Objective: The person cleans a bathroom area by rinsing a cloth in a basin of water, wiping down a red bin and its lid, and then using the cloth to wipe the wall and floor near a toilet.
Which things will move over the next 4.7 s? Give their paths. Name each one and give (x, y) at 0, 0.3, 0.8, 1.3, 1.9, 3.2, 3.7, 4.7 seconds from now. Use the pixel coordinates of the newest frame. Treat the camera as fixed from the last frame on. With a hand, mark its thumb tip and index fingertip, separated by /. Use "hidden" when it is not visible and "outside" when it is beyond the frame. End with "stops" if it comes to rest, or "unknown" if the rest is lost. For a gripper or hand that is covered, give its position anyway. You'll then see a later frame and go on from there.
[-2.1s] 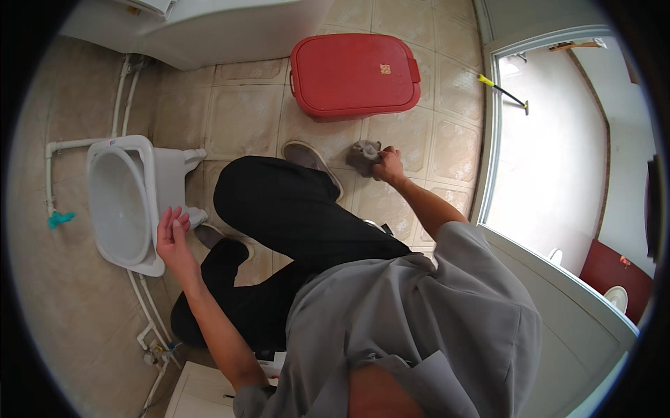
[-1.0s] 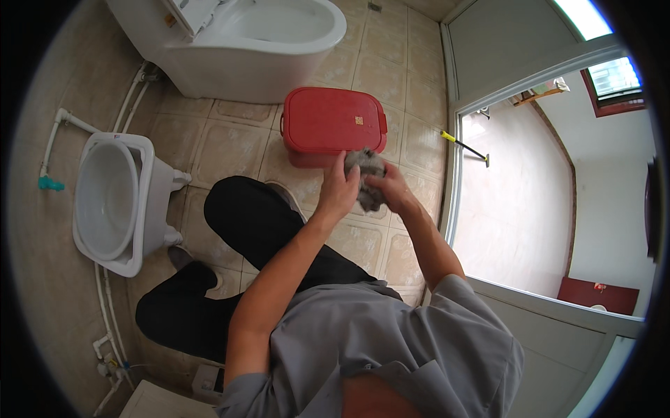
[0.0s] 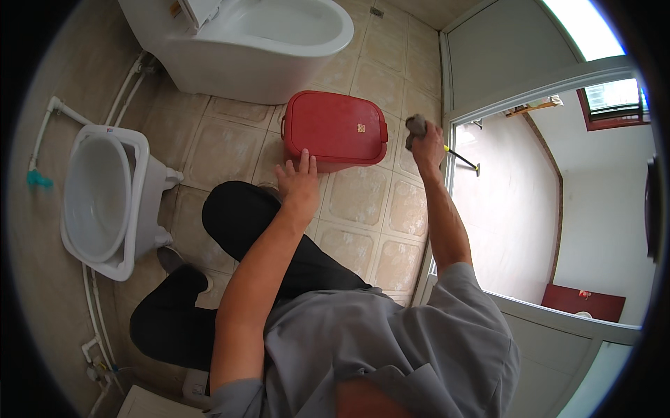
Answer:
gray cleaning cloth: (416, 130) (325, 112) (410, 109) (323, 145) (316, 122) (337, 107) (117, 181) (92, 169)
left hand: (306, 185)/(308, 156) (308, 188)/(310, 157) (305, 188)/(308, 159) (305, 189)/(305, 157) (301, 189)/(294, 159) (217, 153)/(218, 143) (96, 195)/(109, 179) (77, 217)/(71, 206)
right hand: (412, 133)/(416, 122) (326, 119)/(320, 109) (409, 115)/(406, 106) (336, 156)/(338, 136) (319, 128)/(316, 113) (344, 107)/(342, 87) (109, 165)/(107, 170) (97, 153)/(93, 146)

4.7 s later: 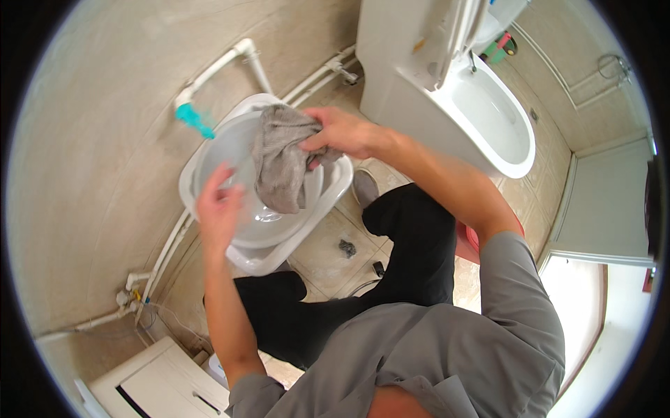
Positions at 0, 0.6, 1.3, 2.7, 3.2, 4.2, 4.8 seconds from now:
gray cleaning cloth: (285, 155) (358, 136) (368, 91) (362, 92) (332, 114) (314, 114) (311, 123)
left hand: (233, 187)/(227, 167) (184, 218)/(197, 218) (182, 227)/(199, 223) (183, 219)/(200, 216) (186, 214)/(202, 212) (179, 219)/(196, 218) (183, 216)/(197, 215)
right hand: (305, 147)/(294, 129) (366, 130)/(370, 125) (349, 103)/(356, 94) (347, 100)/(352, 96) (330, 125)/(332, 112) (301, 116)/(315, 103) (295, 128)/(307, 113)

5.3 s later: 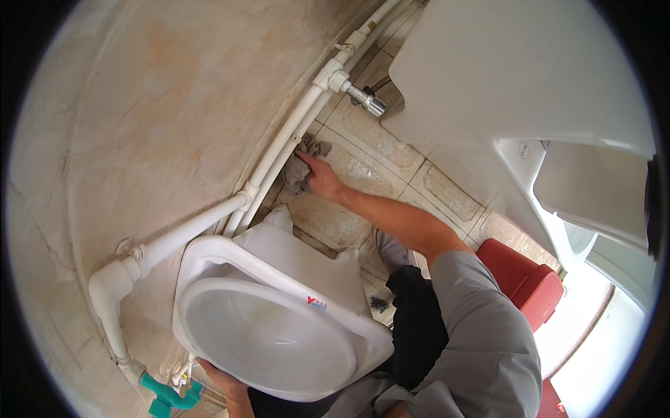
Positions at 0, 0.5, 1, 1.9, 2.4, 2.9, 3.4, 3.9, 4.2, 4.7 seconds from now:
gray cleaning cloth: (301, 164) (285, 63) (300, 39) outside hidden hidden (101, 88) (243, 367) (258, 368) (367, 183)
left hand: (200, 356)/(209, 337) (206, 349)/(212, 334) (203, 343)/(212, 327) (200, 337)/(208, 322) (204, 329)/(209, 314) (204, 326)/(215, 319) (198, 321)/(210, 310) (191, 326)/(192, 320) (200, 343)/(193, 335) (194, 324)/(192, 316)
right hand: (313, 166)/(304, 149) (286, 76)/(302, 23) (304, 40)/outside outside unknown

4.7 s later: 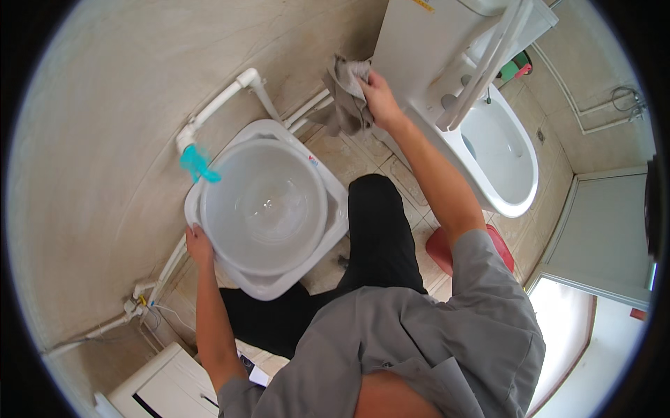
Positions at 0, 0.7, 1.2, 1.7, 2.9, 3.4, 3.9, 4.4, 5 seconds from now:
gray cleaning cloth: (348, 96) (324, 150) (316, 149) (315, 155) (390, 168) (397, 177) (363, 142) (400, 179) (397, 183)
left hand: (195, 222)/(193, 223) (186, 246)/(193, 243) (187, 239)/(195, 239) (189, 239)/(196, 239) (189, 248)/(190, 249) (193, 250)/(185, 250) (183, 248)/(185, 249) (193, 253)/(179, 247) (186, 243)/(185, 245)
right hand: (351, 81)/(346, 75) (308, 164)/(304, 151) (307, 162)/(295, 157) (299, 168)/(292, 160) (375, 175)/(374, 163) (394, 188)/(393, 178) (355, 155)/(356, 143) (397, 192)/(398, 177) (382, 185)/(392, 168)

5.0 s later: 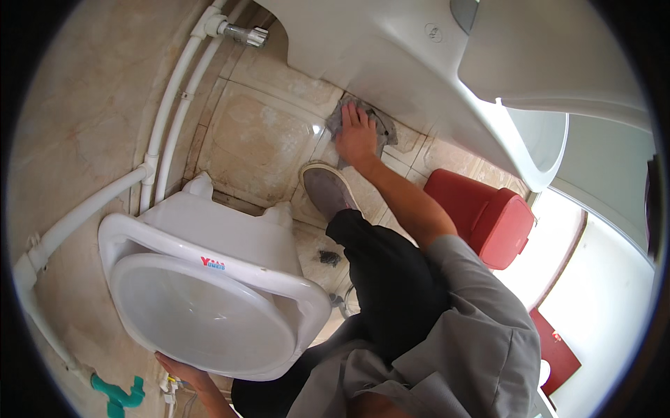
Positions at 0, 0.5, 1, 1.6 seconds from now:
right hand: (339, 136)/(346, 108) (340, 137)/(344, 109) (340, 133)/(335, 105) (345, 131)/(331, 107)

